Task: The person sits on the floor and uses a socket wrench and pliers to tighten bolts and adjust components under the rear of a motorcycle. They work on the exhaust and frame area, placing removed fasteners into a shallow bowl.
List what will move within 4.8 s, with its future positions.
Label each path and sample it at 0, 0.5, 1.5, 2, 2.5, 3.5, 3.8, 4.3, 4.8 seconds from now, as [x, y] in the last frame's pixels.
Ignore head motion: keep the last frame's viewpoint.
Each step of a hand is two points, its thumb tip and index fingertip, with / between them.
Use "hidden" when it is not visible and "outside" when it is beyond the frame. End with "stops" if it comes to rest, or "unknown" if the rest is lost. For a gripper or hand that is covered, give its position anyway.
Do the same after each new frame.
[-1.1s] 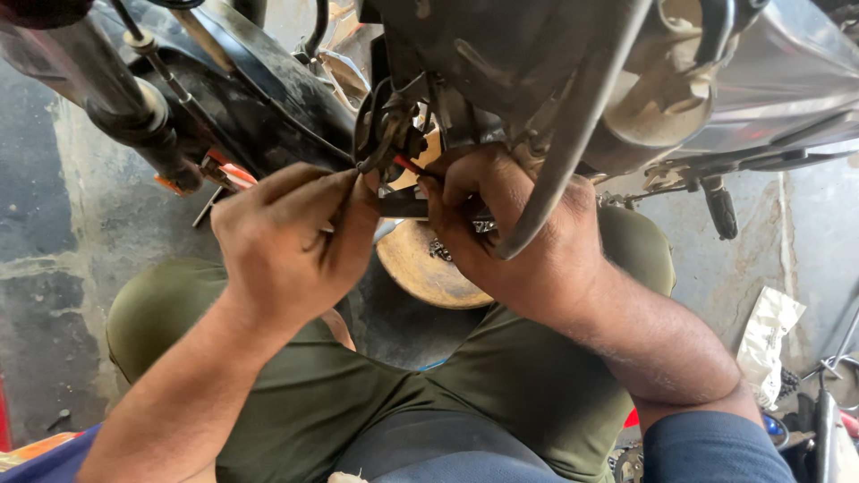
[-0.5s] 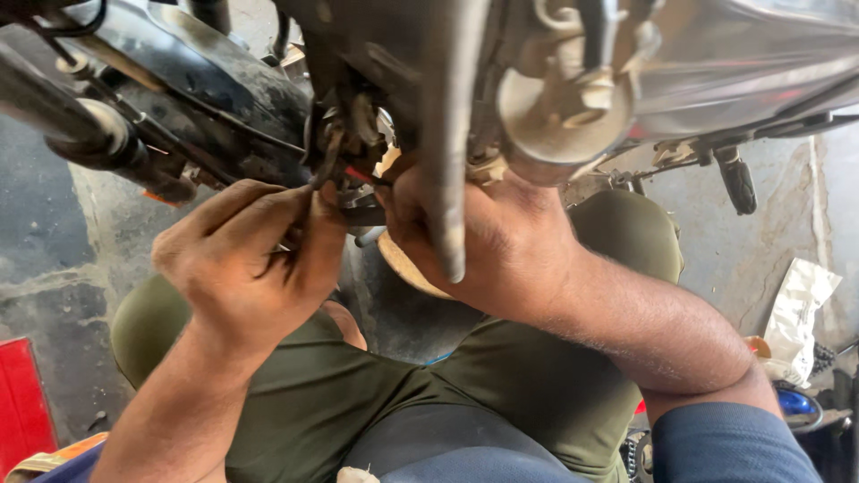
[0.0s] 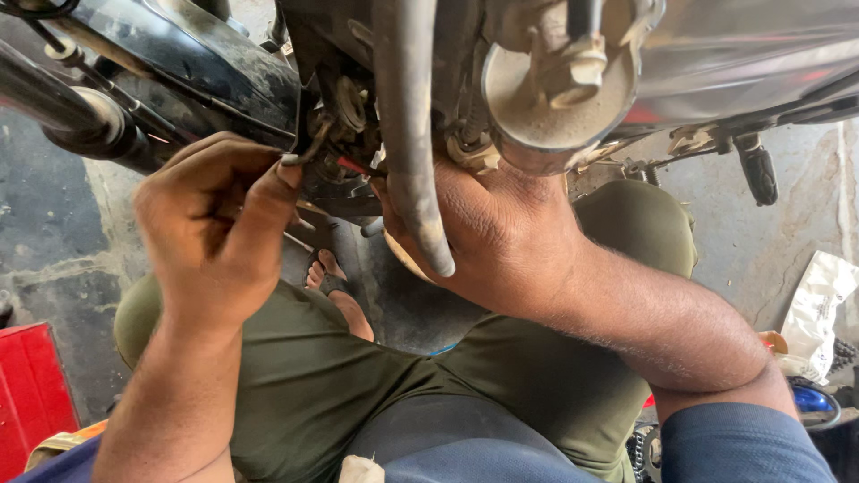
black wire with red connector: [354, 166] [352, 167] [356, 165] [355, 157] [371, 158] [388, 157] [383, 154] [387, 164] hidden
dark wire with dusty connector: [314, 144] [311, 144] [328, 150] [347, 152] [334, 177] [369, 161] [371, 168] [379, 168] [378, 164]
left hand: [284, 166]/[291, 172] [294, 156]/[301, 165] [320, 169]/[316, 187] [334, 171]/[331, 164] [330, 209]/[340, 195] [338, 166]/[391, 180] [351, 167]/[385, 208] [345, 178]/[397, 177] [346, 177]/[401, 181]
right hand: [384, 205]/[380, 166] [405, 225]/[389, 169] [384, 204]/[395, 196] [381, 180]/[406, 166] [389, 170]/[410, 166] [395, 185]/[424, 179] [391, 187]/[425, 177] [398, 182]/[413, 193] [446, 166]/[497, 216]

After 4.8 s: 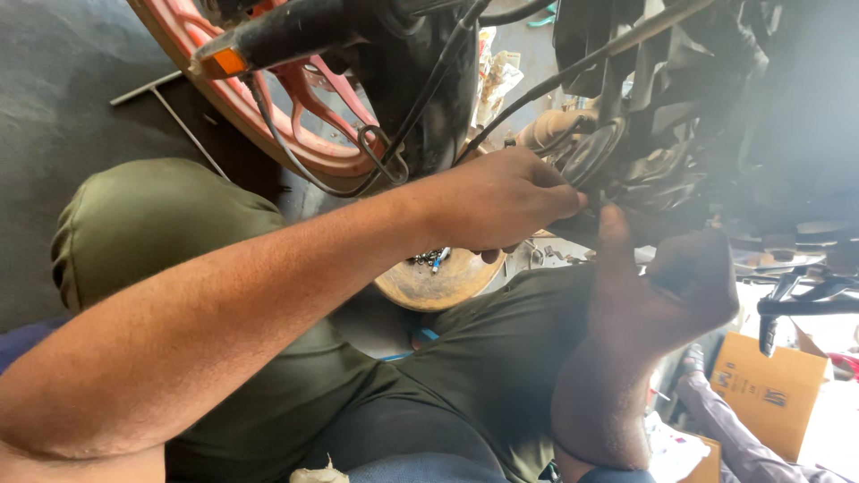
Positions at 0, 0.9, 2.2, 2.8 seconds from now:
left hand: [582, 198]/[569, 213] [578, 194]/[561, 224] [548, 151]/[534, 171] [676, 184]/[662, 120]
right hand: [610, 219]/[643, 273] [615, 214]/[627, 271] [639, 316]/[645, 359] [641, 358]/[658, 399]

